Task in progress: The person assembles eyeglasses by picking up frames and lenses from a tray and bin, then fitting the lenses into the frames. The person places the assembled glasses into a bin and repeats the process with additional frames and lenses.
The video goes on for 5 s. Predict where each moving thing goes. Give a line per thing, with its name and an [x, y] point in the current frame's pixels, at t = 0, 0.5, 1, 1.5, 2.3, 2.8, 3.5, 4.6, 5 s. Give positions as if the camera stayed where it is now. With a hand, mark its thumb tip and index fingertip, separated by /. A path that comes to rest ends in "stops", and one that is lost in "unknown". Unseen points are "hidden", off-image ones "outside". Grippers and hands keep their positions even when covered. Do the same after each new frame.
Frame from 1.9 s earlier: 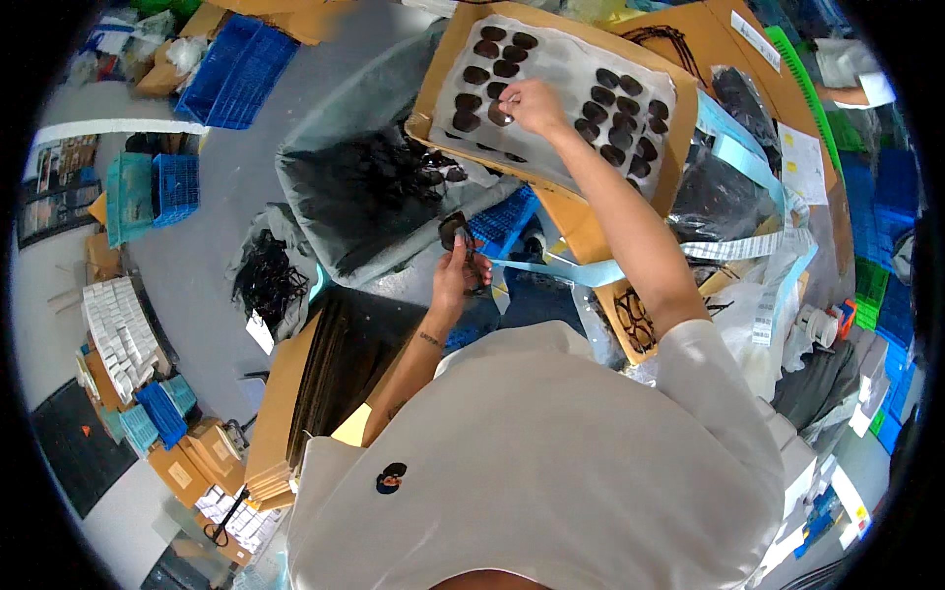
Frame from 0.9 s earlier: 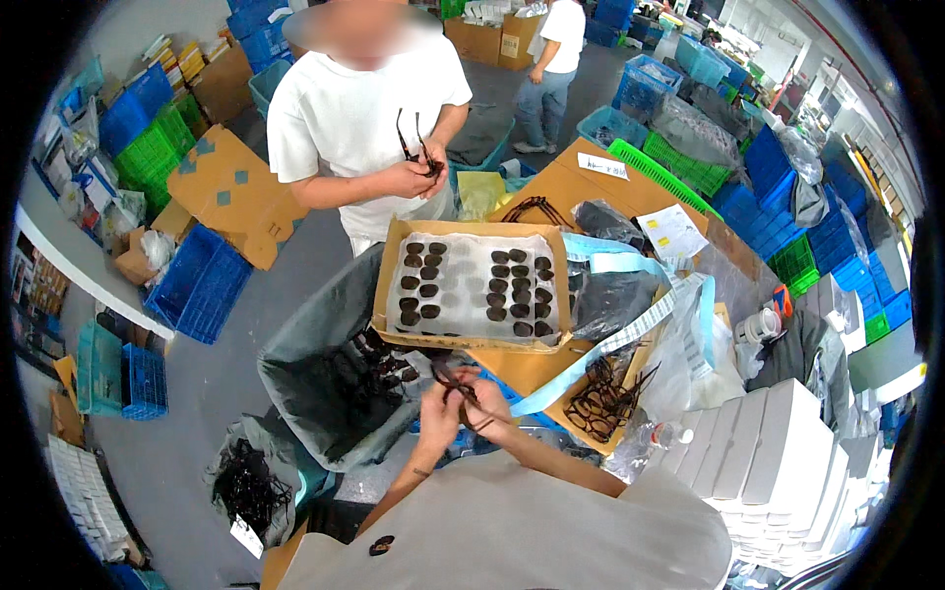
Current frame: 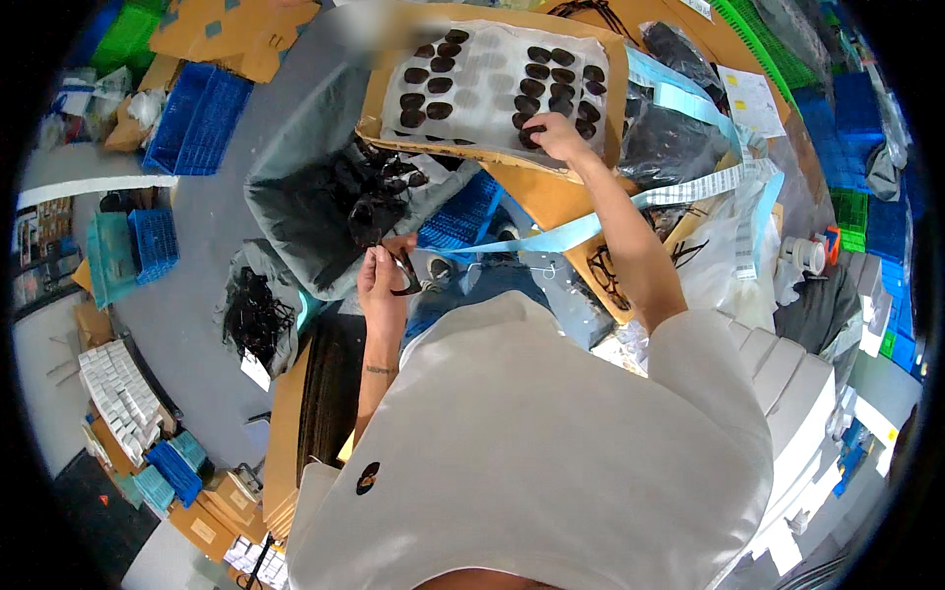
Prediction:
dark eyeglass frame: [393, 265] [432, 273] [660, 242] hidden hidden hidden hidden hidden hidden
bunch of empty eyeglass frames: [620, 273] [620, 273] [620, 273] [628, 270] [428, 270] [265, 322] [275, 319] hidden hidden
dark tinted lens: [530, 137] [555, 147] stops
left hand: [380, 247]/[400, 257] [439, 258]/[437, 257] [562, 277]/[568, 256] [598, 269]/[589, 279] [391, 287]/[388, 266] [259, 339]/[270, 337] [292, 317]/[291, 321] [400, 361]/[406, 358] [347, 322]/[351, 316]
right hand: [525, 137]/[524, 127] [550, 140]/[558, 117] [656, 261]/[665, 246] [609, 276]/[622, 266] [417, 309]/[415, 284] [271, 338]/[267, 329] [296, 307]/[293, 300] [360, 213]/[359, 205] [358, 192]/[339, 184]

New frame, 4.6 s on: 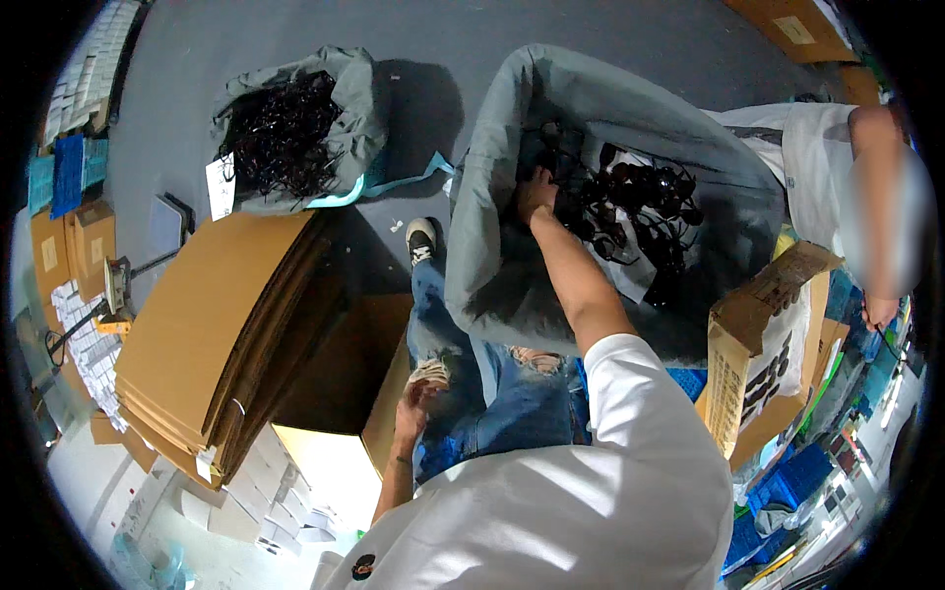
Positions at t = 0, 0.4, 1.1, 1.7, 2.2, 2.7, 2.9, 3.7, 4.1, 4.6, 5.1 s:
dark eyeglass frame: hidden hidden [601, 399] [631, 436] [692, 422] [729, 386] [734, 378] [629, 389] [674, 408] [724, 366] [639, 399]
dark tinted lens: hidden hidden hidden hidden hidden [725, 492] [733, 486] [784, 288] [792, 341] stops
left hand: [427, 388]/[429, 382] [451, 358]/[452, 343] [662, 421]/[666, 430] [677, 508]/[654, 508] [716, 487]/[714, 470] [757, 445]/[753, 442] [763, 432]/[762, 436] [687, 439]/[679, 446] [723, 470]/[729, 452] [752, 446]/[759, 428] [708, 435]/[696, 437]
right hand: [521, 192]/[525, 180] [603, 244]/[601, 209] [642, 504]/[710, 515] [724, 541]/[738, 520] [701, 489]/[720, 475] [708, 502]/[733, 473] [718, 496]/[739, 466] [786, 283]/[790, 281] [717, 468]/[727, 452] [739, 423]/[754, 409] [772, 345]/[779, 334]

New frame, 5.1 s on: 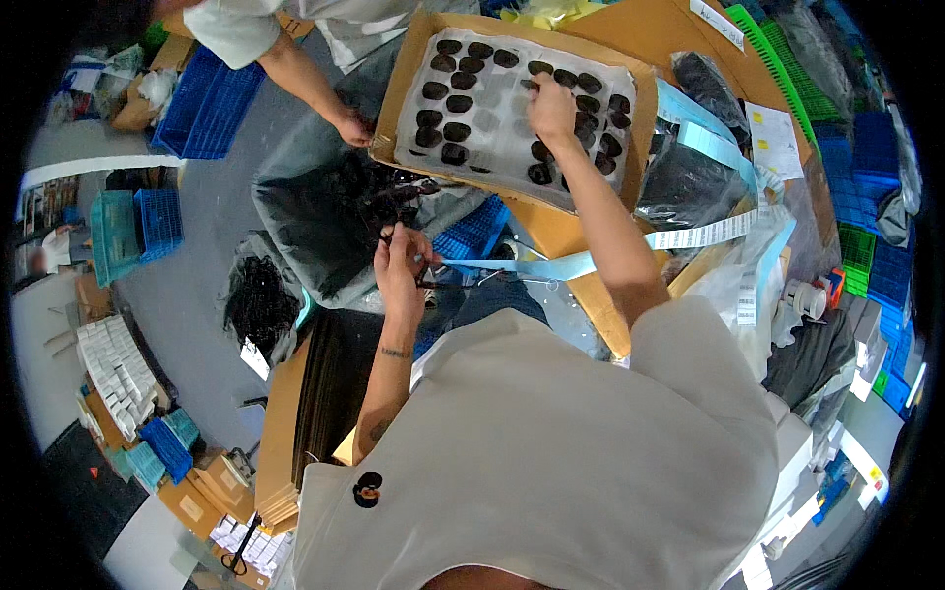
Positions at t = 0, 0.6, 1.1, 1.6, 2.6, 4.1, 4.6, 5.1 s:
dark eyeglass frame: [406, 254] [627, 317] [607, 305] [615, 305] stops
dark eyeglass frame: hidden hidden hidden [406, 188] [390, 321] [352, 263] [404, 263] [476, 277]
left hand: [394, 229]/[411, 237] [612, 339]/[614, 333] [444, 218]/[443, 203] [408, 197]/[404, 199] [333, 259]/[333, 224] [369, 240]/[380, 230] [415, 256]/[412, 242] [475, 261]/[470, 247]
right hand: [536, 94]/[534, 81] [684, 211]/[683, 188] [564, 298]/[564, 286] [485, 320]/[483, 313] [497, 216]/[469, 249] [501, 93]/[510, 89] [445, 251]/[427, 220] [501, 243]/[499, 212]

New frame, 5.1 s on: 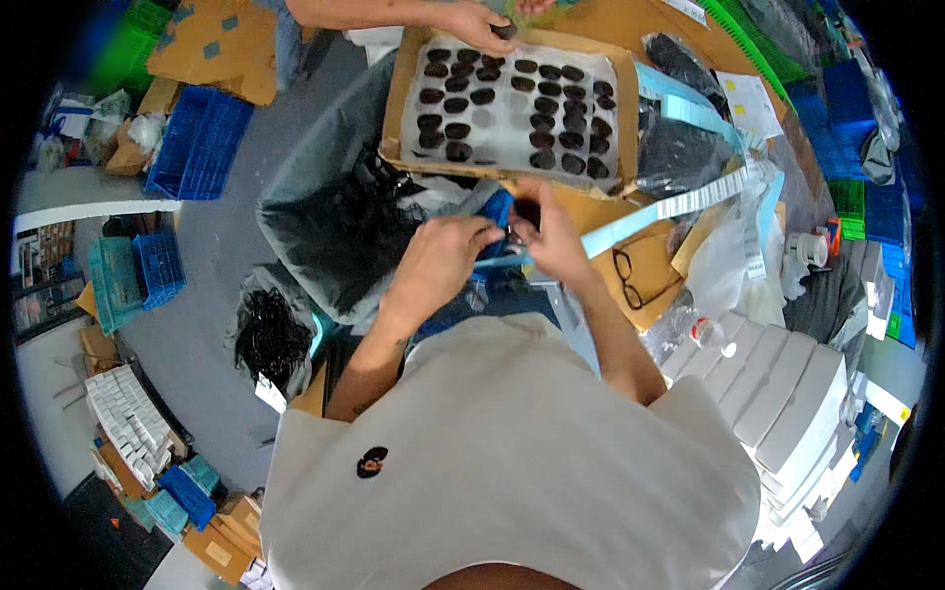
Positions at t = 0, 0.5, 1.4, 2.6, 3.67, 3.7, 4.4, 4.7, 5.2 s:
dark eyeglass frame: [505, 236] [415, 266] [500, 309] [649, 258] [642, 280] stops
dark eyeglass frame: hidden hidden hidden hidden [342, 213] [369, 204] [474, 238] [458, 204] [391, 227]
dark tinted lens: [524, 215] [551, 138] hidden hidden hidden hidden hidden hidden hidden
dark tinted lens: hidden hidden hidden hidden hidden hidden hidden [486, 234] [485, 104]
left hand: [496, 234]/[487, 224] [416, 254]/[420, 260] [496, 289]/[507, 277] [373, 230]/[366, 224] [312, 229]/[334, 230] [314, 234]/[338, 235] [486, 249]/[496, 232] [461, 199]/[483, 200] [431, 229]/[411, 222]
right hand: [515, 222]/[509, 193] [545, 135]/[547, 133] [512, 346]/[493, 309] [625, 283]/[654, 254] [416, 252]/[429, 211] [399, 244]/[418, 195] [480, 256]/[469, 236] [499, 242]/[487, 210] [481, 104]/[487, 95]

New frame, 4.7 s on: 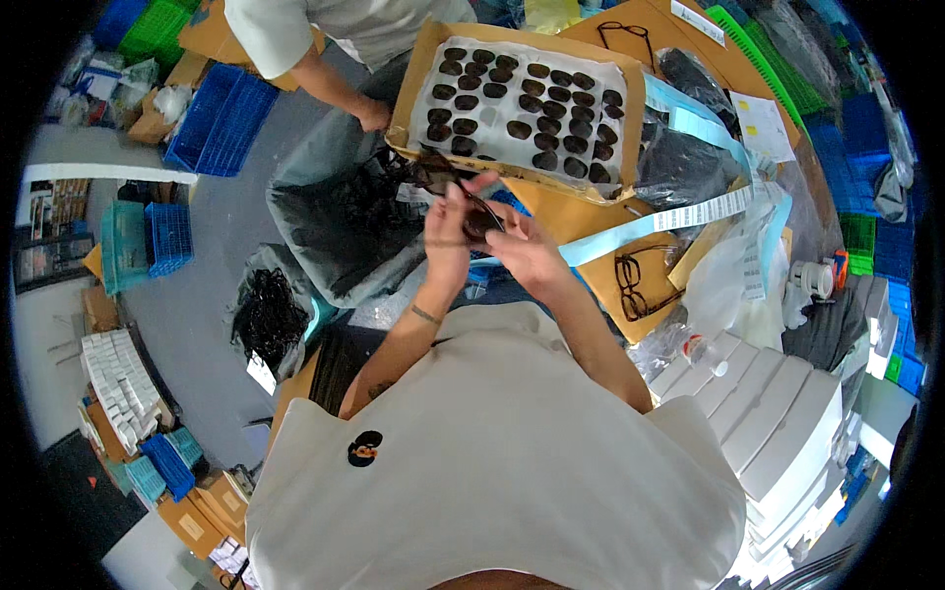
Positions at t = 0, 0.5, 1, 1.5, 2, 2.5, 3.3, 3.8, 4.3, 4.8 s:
dark eyeglass frame: [455, 192] [389, 208] [450, 207] [483, 202] [372, 190] [386, 198] [653, 302] [656, 280] stops
white foam sheet: hidden hidden hidden hidden hidden hidden [777, 325] [776, 328] [768, 309] [850, 262]
dark tinted lens: [480, 224] [498, 105] stops
dark tinted lens: hidden hidden hidden hidden [523, 132] [517, 149] stops
left hand: [457, 187]/[480, 191] [426, 214]/[409, 206] [452, 213]/[444, 196] [481, 206]/[493, 187] [388, 175]/[378, 184] [418, 196]/[390, 192] [638, 299]/[650, 294] [639, 301]/[654, 288] [687, 285]/[696, 273] [754, 156]/[771, 215]
right hand: [492, 233]/[484, 201] [494, 106]/[501, 97] [469, 213]/[466, 198] [479, 215]/[468, 199] [523, 148]/[522, 119] [527, 154]/[519, 134] [660, 315]/[668, 298] [793, 263]/[803, 277] [809, 295]/[812, 297] [759, 257]/[781, 255]

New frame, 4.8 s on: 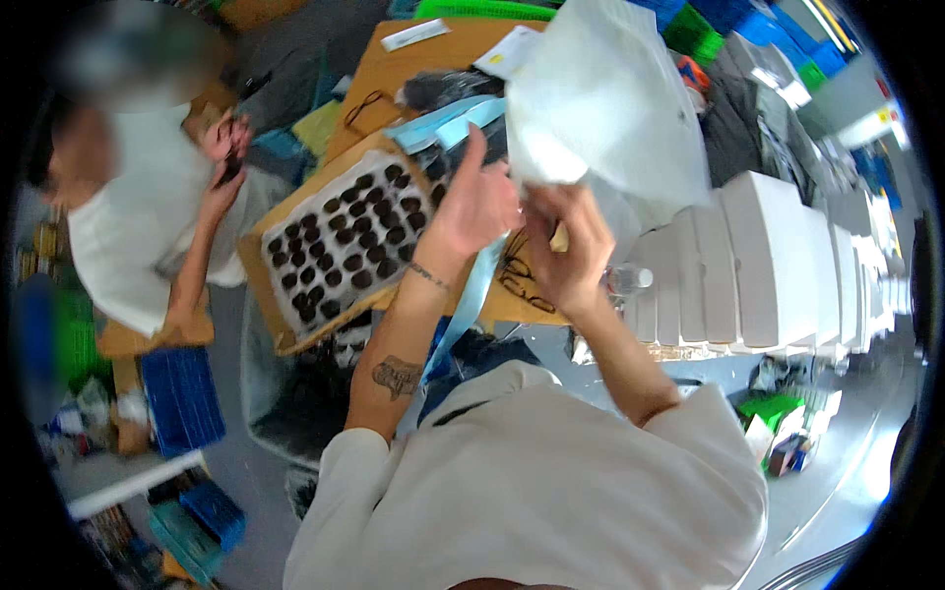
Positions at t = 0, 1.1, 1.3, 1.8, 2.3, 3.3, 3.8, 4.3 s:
white foam sheet: [598, 111] [385, 248] [372, 221] [399, 203] [340, 245] [522, 165] [462, 176] [322, 239]
left hand: [468, 132]/[535, 147] [331, 270]/[372, 256] [323, 273]/[351, 254] [350, 258]/[360, 254] [315, 301]/[306, 279] [456, 266]/[451, 229] [409, 275]/[397, 235] [294, 301]/[275, 278]
right hand: [533, 204]/[539, 187] [446, 186]/[441, 181] [443, 188]/[443, 184] [490, 168]/[497, 165] [408, 183]/[424, 183] [612, 139]/[613, 140] [554, 131]/[560, 129] [396, 172]/[405, 166]

